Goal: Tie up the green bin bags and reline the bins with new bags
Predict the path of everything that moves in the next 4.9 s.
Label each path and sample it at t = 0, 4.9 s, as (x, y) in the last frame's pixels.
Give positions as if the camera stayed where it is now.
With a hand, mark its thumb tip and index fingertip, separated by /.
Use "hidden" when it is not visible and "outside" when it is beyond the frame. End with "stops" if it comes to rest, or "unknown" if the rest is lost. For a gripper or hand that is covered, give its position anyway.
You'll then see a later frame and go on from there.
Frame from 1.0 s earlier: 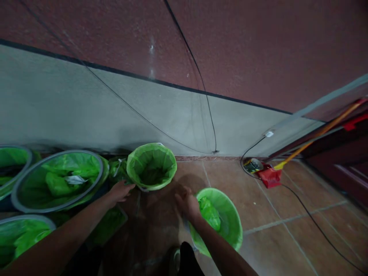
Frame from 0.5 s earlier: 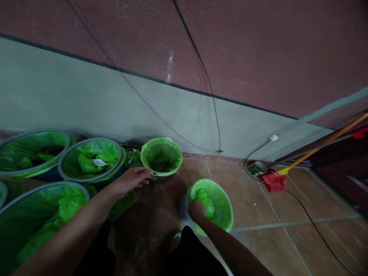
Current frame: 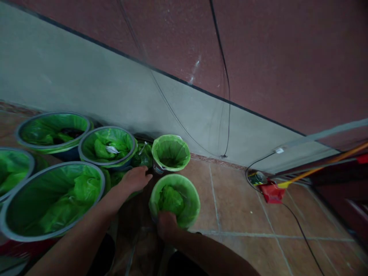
small grey plastic bin: (174, 204) (164, 207)
green drawstring bin bag: (174, 201) (165, 198)
right hand: (161, 225)/(159, 227) (185, 189)/(182, 190)

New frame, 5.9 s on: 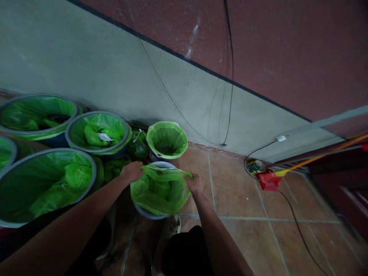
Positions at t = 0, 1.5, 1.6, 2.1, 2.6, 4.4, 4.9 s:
green drawstring bin bag: hidden (159, 190) (160, 190) (157, 191) (156, 191) (154, 186) (154, 183)

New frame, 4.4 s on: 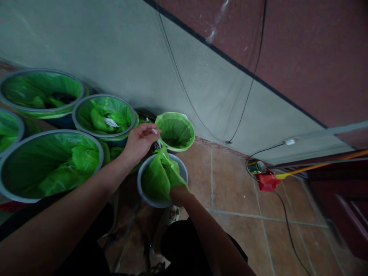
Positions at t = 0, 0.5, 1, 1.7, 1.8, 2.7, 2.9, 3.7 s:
green drawstring bin bag: (161, 176) (163, 174) (167, 178) (168, 184) (168, 183) (168, 185) (165, 184) (164, 183)
left hand: (162, 135)/(159, 129) (166, 136)/(164, 132) (182, 146)/(183, 142) (181, 163)/(181, 169) (180, 159)/(178, 167) (182, 171)/(176, 179) (177, 165)/(170, 172) (170, 166)/(175, 170)
right hand: (175, 202)/(175, 203) (182, 175)/(179, 170) (176, 161)/(178, 149) (191, 147)/(184, 153) (196, 146)/(192, 148) (183, 149)/(183, 139) (172, 162)/(171, 165) unknown

